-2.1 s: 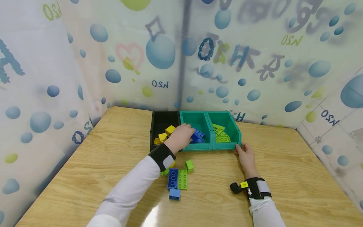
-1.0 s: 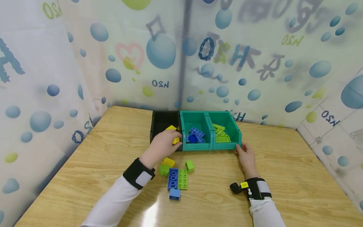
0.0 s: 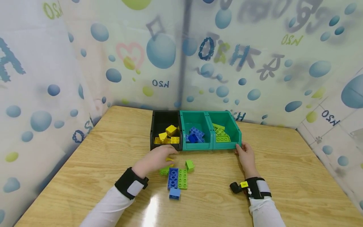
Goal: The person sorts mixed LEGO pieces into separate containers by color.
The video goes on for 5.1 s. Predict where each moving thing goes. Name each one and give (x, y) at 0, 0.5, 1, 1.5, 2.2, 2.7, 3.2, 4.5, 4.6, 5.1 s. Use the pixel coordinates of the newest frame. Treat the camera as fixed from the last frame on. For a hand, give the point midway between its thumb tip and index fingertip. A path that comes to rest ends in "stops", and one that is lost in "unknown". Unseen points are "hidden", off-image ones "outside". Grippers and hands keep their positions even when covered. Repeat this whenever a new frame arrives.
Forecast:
lime green LEGO brick: (164, 171) (164, 171) (165, 169) (166, 168) (166, 166) (166, 162) (167, 144) (198, 120) (201, 121) (216, 123)
left hand: (173, 159) (170, 162) (164, 168) (167, 170) (166, 168) (166, 163) (167, 146) (198, 121) (201, 121) (214, 123)

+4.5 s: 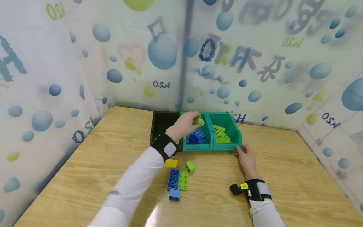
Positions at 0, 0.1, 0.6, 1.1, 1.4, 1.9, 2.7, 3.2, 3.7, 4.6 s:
lime green LEGO brick: (199, 121) (202, 122) (216, 124) (219, 128) (221, 130) (222, 130) hidden hidden hidden hidden
left hand: (199, 122) (201, 123) (214, 124) (217, 128) (220, 132) (220, 137) (207, 136) (194, 141) (182, 150) (176, 160)

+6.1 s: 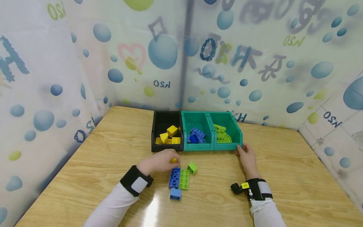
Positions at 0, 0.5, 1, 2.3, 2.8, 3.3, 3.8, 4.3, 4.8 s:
yellow LEGO brick: (174, 160) (177, 153) (174, 141) (172, 132) stops
left hand: (176, 166) (178, 154) (174, 141) (171, 132) (172, 132) (174, 133) (177, 146) (181, 165) (181, 182)

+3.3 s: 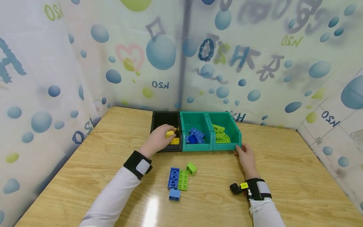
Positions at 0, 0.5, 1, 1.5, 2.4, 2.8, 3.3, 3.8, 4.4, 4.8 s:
long dark blue LEGO brick: (174, 178) (174, 178) (174, 178) (174, 178) (175, 181) (175, 182) (175, 175) (179, 159) (184, 142) (188, 137)
left hand: (172, 133) (176, 147) (180, 166) (180, 183) (178, 189) (177, 187) (176, 180) (180, 162) (186, 144) (190, 140)

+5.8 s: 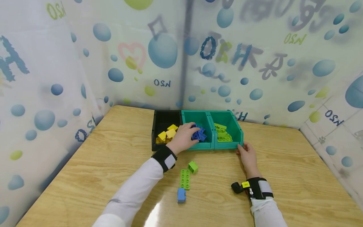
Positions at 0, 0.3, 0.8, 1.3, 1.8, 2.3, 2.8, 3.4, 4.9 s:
left hand: (197, 135) (198, 134) (197, 137) (199, 138) (198, 141) (199, 151) (194, 159) (193, 176) (185, 201)

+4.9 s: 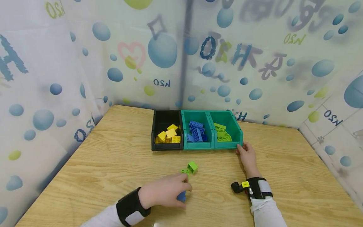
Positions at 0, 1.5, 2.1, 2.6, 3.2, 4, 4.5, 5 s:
small light blue LEGO brick: (181, 196) (182, 190) (181, 181) (181, 167) (183, 151) (187, 140) (191, 137) (194, 137)
left hand: (185, 201) (183, 195) (182, 184) (183, 168) (184, 154) (187, 141) (191, 138) (193, 137)

